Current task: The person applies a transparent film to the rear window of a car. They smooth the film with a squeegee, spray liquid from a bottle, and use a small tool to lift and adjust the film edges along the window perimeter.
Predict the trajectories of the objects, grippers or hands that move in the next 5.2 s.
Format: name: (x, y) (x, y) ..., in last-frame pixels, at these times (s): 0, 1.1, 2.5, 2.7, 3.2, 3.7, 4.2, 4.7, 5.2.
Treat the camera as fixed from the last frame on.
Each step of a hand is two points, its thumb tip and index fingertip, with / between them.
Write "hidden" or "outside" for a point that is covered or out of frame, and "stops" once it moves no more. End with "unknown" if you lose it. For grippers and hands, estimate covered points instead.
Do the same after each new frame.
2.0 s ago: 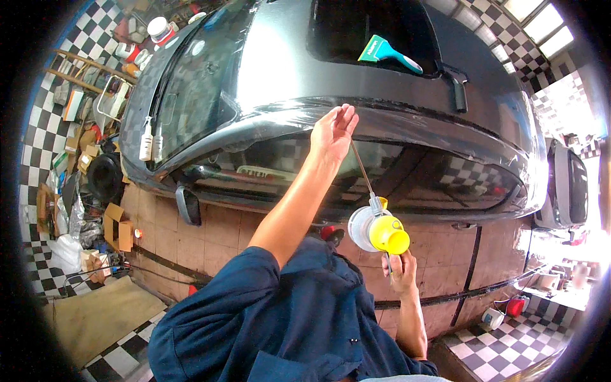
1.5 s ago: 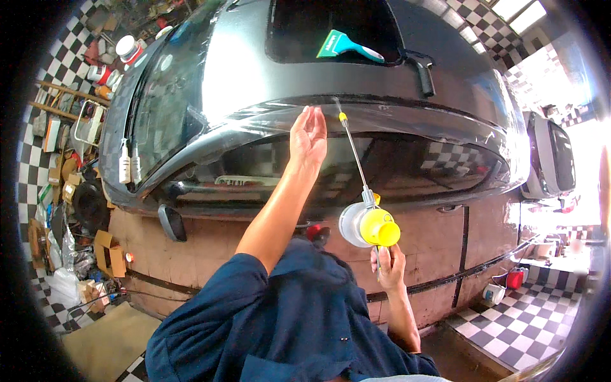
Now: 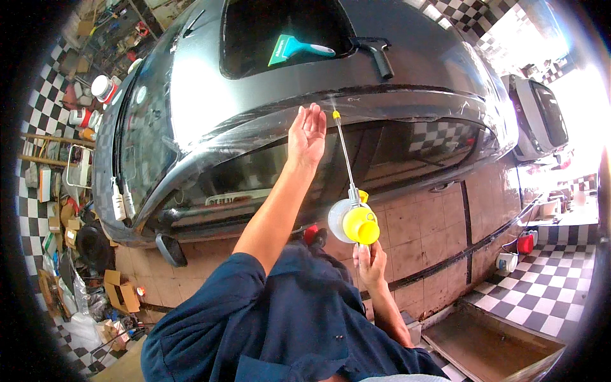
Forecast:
yellow and white pump sprayer: (353, 220) (352, 219) (366, 211) (367, 215) (374, 222) (377, 219) (378, 216) (378, 212) (373, 210)
transparent film sheet: (307, 115) (314, 112) (321, 112) (327, 110) (345, 108) (338, 109) stops
left hand: (301, 109)/(306, 108) (313, 109)/(318, 107) (325, 107)/(327, 106) (336, 106)/(337, 104) (350, 103)/(351, 101) (367, 102)/(372, 102) stops
right hand: (363, 245)/(358, 243) (356, 244)/(355, 245) (374, 236)/(372, 235) (375, 239)/(373, 237) (377, 244)/(376, 245) (380, 241)/(380, 245) (385, 238)/(381, 240) (382, 233)/(383, 235) (379, 231)/(379, 234)

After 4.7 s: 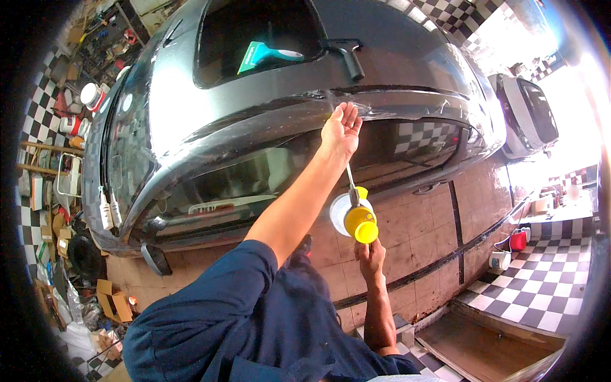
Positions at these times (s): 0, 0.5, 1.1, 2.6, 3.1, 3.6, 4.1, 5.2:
yellow and white pump sprayer: (354, 218) (349, 216) (343, 210) (363, 261) (364, 262) (358, 271) (357, 275) (354, 281)
transparent film sheet: (307, 113) (307, 114) (312, 113) (324, 113) (327, 114) (329, 110) (330, 108) (335, 112)
left hand: (338, 108)/(344, 105) (339, 108)/(345, 104) (337, 108)/(344, 104) (369, 110)/(370, 109) (376, 106)/(376, 106) (382, 107)/(379, 107) (384, 105)/(385, 105) (404, 108)/(407, 108)
right hand: (359, 240)/(361, 242) (354, 237)/(356, 241) (345, 233)/(345, 234) (366, 274)/(361, 280) (368, 278)/(363, 280) (360, 287)/(356, 289) (359, 290)/(356, 294) (357, 296)/(350, 299)

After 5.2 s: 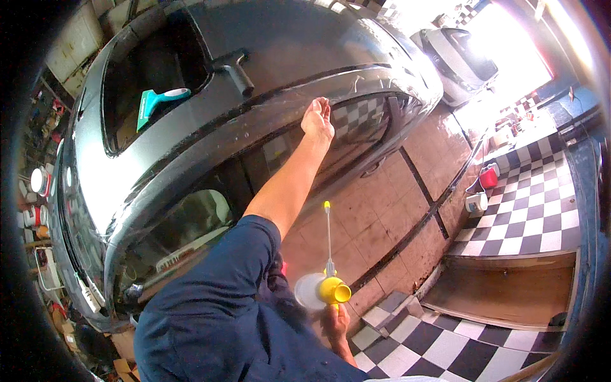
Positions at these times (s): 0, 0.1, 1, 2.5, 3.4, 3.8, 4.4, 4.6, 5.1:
yellow and white pump sprayer: (323, 290) (323, 291) (326, 292) (338, 263) (339, 258) (349, 241) (348, 234) (347, 235) (356, 226)
left hand: (314, 100)/(318, 98) (314, 99)/(319, 97) (320, 87)/(320, 91) (334, 86)/(332, 85) (334, 82)/(337, 79) (338, 80)/(340, 79) (340, 79)/(344, 76) (343, 76)/(346, 75) (333, 79)/(334, 76)
right hand: (332, 304)/(326, 309) (331, 305)/(327, 309) (335, 305)/(329, 309) (349, 282)/(343, 283) (354, 278)/(344, 278) (364, 263)/(353, 263) (365, 254)/(354, 256) (365, 255)/(353, 257) (381, 244)/(366, 248)

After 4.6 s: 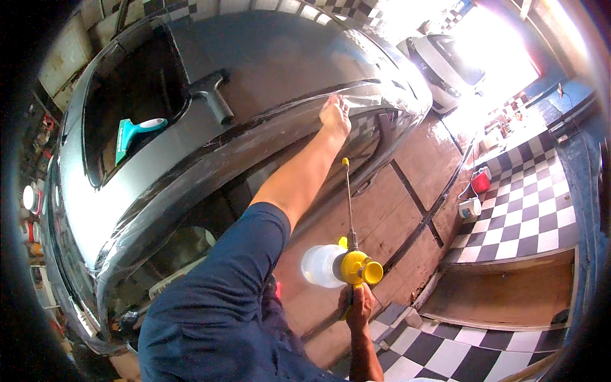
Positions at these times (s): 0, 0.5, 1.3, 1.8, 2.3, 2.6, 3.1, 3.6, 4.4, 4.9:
yellow and white pump sprayer: (342, 266) (351, 256) (353, 244) (353, 234) (350, 231) (348, 224) (345, 207) (346, 194) (338, 202) (337, 201)
left hand: (333, 96)/(337, 93) (322, 99)/(323, 96) (302, 112)/(313, 111) (305, 111)/(316, 111) (306, 112)/(316, 111) (305, 114)/(315, 112) (302, 114)/(314, 113) (301, 115)/(312, 114) (303, 119)/(313, 116) (304, 119)/(308, 113)
right hand: (362, 287)/(349, 289) (377, 275)/(363, 278) (379, 256)/(371, 264) (384, 244)/(376, 246) (379, 238)/(374, 245) (373, 233)/(368, 241) (366, 217)/(358, 228) (361, 201)/(355, 212) (355, 212)/(349, 221) (353, 212)/(346, 220)

